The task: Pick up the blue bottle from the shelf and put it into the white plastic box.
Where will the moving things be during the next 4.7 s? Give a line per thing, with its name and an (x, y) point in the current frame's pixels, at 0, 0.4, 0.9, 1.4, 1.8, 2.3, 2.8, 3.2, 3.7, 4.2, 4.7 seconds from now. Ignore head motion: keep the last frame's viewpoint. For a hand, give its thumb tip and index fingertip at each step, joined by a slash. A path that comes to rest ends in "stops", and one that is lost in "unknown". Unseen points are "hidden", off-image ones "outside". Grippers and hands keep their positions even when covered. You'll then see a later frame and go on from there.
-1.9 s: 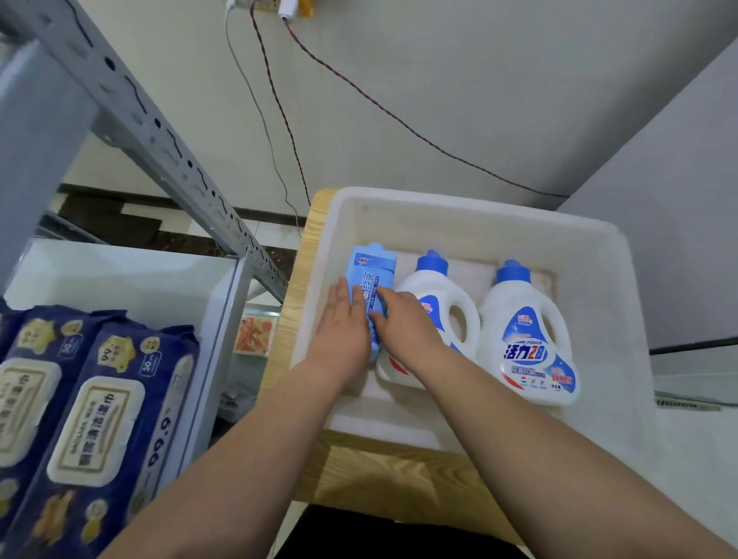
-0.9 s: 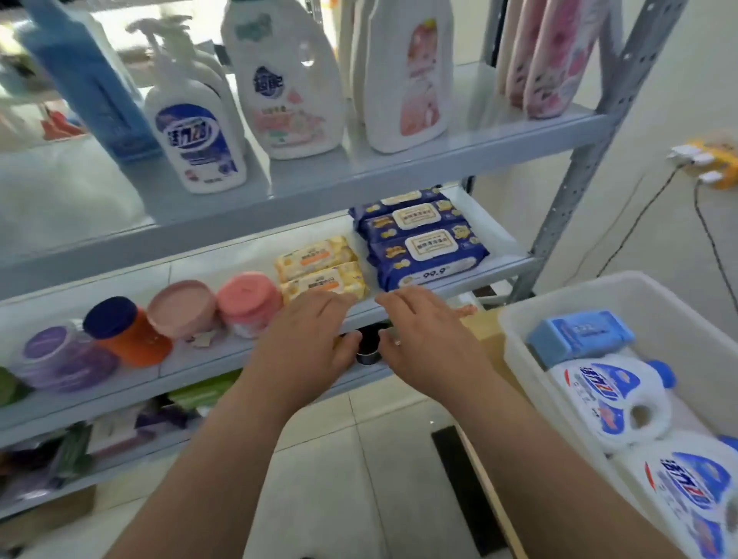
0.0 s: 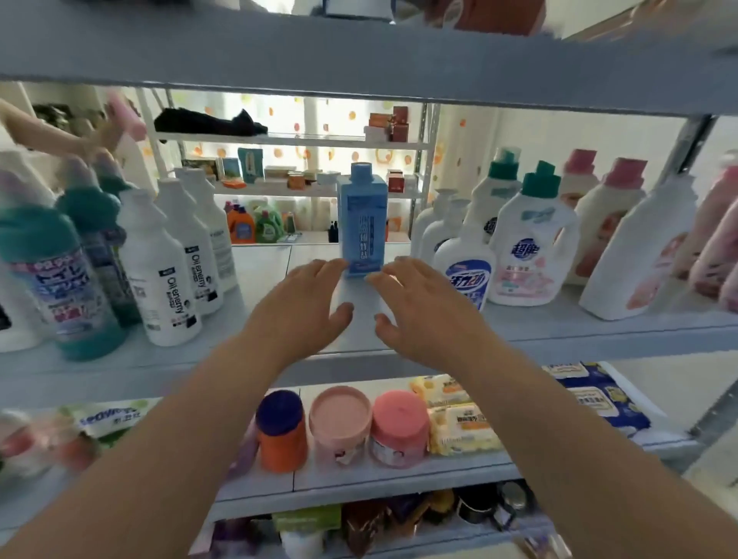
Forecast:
blue rectangular bottle: (362, 221) (362, 221) (363, 226) (346, 268) (362, 358) (347, 462) (375, 473) (360, 528) (350, 553) outside (310, 548)
left hand: (350, 302)/(346, 257) (370, 222)/(331, 181) (374, 215)/(347, 198) (363, 243)/(329, 215) (366, 290)/(347, 264) (291, 490)/(329, 464) (382, 529)/(359, 462) (308, 503)/(331, 484) outside/(353, 529) outside/(328, 508) outside/(320, 488)
right hand: (378, 312)/(375, 275) (390, 222)/(390, 190) (392, 218)/(390, 188) (364, 266)/(380, 221) (352, 378)/(356, 330) (385, 440)/(366, 401) (372, 501)/(403, 376) (363, 520)/(364, 481) (371, 461)/(355, 466) (367, 447)/(351, 452) (327, 533)/(368, 412)

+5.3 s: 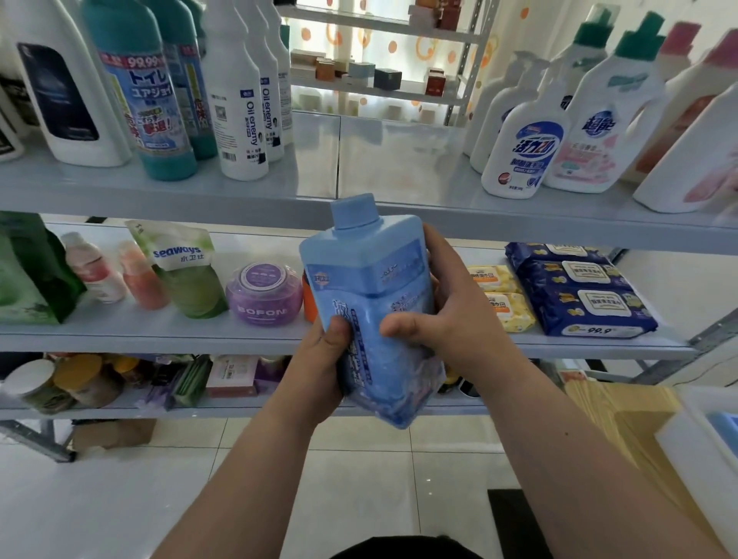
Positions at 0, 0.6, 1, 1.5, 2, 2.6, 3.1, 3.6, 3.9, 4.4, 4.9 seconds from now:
blue rectangular bottle: (374, 313) (414, 160) (448, 85) (436, 90) (429, 84) stops
white pump soap bottle: (525, 146) (525, 146) (525, 146) (528, 145) (528, 148) (515, 206) (508, 333) (648, 397) outside outside outside
left hand: (359, 309)/(369, 293) (433, 159)/(393, 145) (464, 89)/(417, 66) (435, 107)/(416, 76) (422, 116)/(400, 96) (492, 206)/(489, 209) (482, 304)/(521, 315) (605, 357)/(621, 381) outside outside outside
right hand: (373, 325)/(401, 222) (462, 152)/(454, 129) (527, 142)/(566, 97) (519, 145)/(565, 100) (515, 152)/(550, 113) (516, 178)/(523, 171) (520, 324)/(494, 282) (685, 374)/(653, 342) outside outside outside

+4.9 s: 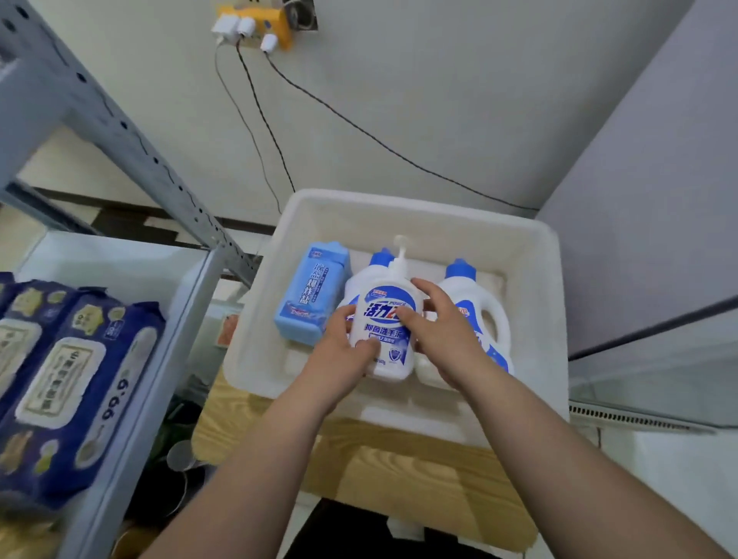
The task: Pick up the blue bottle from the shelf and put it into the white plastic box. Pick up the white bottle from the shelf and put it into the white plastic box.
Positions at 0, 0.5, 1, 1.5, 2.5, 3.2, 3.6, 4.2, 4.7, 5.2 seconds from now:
white pump soap bottle: (385, 323) (363, 288) (360, 278) (356, 288) stops
left hand: (375, 340)/(362, 306) (358, 322)/(334, 275) (338, 316)/(343, 276) (302, 469)/(289, 422) unknown
right hand: (398, 305)/(406, 280) (370, 268)/(379, 259) (368, 297)/(376, 267) (338, 445)/(324, 394) unknown

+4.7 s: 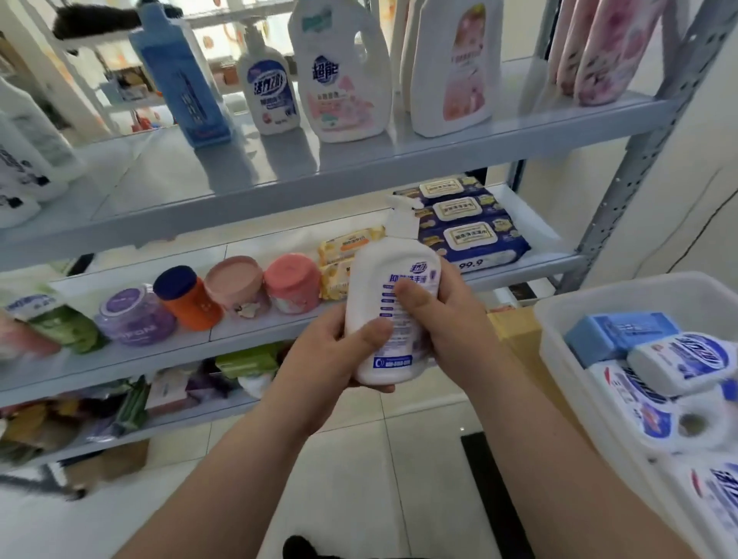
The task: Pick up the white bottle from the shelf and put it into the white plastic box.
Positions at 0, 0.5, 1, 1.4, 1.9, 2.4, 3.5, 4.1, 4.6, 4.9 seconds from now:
white pump soap bottle: (391, 309) (445, 315) (449, 315) (425, 325) (417, 288) (296, 301) (111, 181) (165, 131) stops
white pump soap bottle: (269, 89) (269, 89) (269, 89) (269, 89) (269, 89) (269, 89) (269, 89) (272, 93) (269, 99) (278, 123)
left hand: (396, 321)/(394, 307) (404, 304)/(434, 310) (424, 296)/(426, 307) (443, 322)/(478, 339) (368, 308)/(393, 294) (294, 324)/(280, 312) (133, 202)/(108, 189) (180, 148)/(147, 127) (180, 155)/(143, 128) (178, 156)/(147, 132)
right hand: (397, 289)/(399, 261) (476, 251)/(415, 262) (488, 257)/(455, 268) (508, 254)/(450, 257) (428, 261)/(402, 274) (305, 289)/(310, 261) (134, 176)/(133, 164) (229, 72)/(264, 32) (226, 85)/(250, 48) (226, 99)/(252, 62)

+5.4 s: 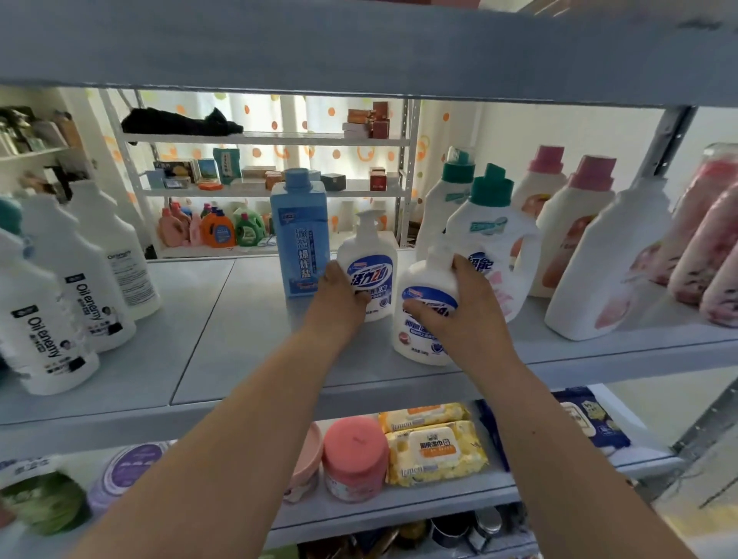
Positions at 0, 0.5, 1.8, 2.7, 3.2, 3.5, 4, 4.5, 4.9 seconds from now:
white pump soap bottle: (368, 273) (380, 250) (379, 232) stops
white pump soap bottle: (428, 309) (428, 309) outside outside outside outside outside outside outside
left hand: (362, 293)/(343, 272) (375, 273)/(359, 258) outside outside outside outside outside outside outside
right hand: (404, 303)/(437, 261) (409, 308)/(442, 260) outside/(412, 532) outside outside outside outside outside outside

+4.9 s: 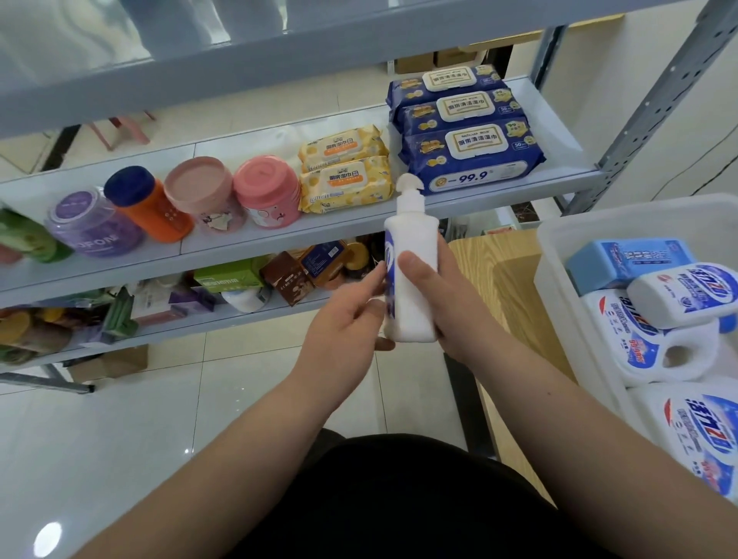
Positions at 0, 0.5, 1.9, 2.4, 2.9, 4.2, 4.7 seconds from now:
white pump soap bottle: (412, 272) (399, 277) outside outside outside hidden hidden
white detergent jug with green cap: outside outside outside outside outside (580, 154) (699, 385)
left hand: (375, 293)/(387, 257) (368, 280)/(382, 285) (174, 38)/outside outside outside (537, 143)/(547, 83) (686, 368)/(696, 329)
right hand: (395, 255)/(401, 232) (422, 244)/(387, 251) outside outside outside (703, 122)/outside outside

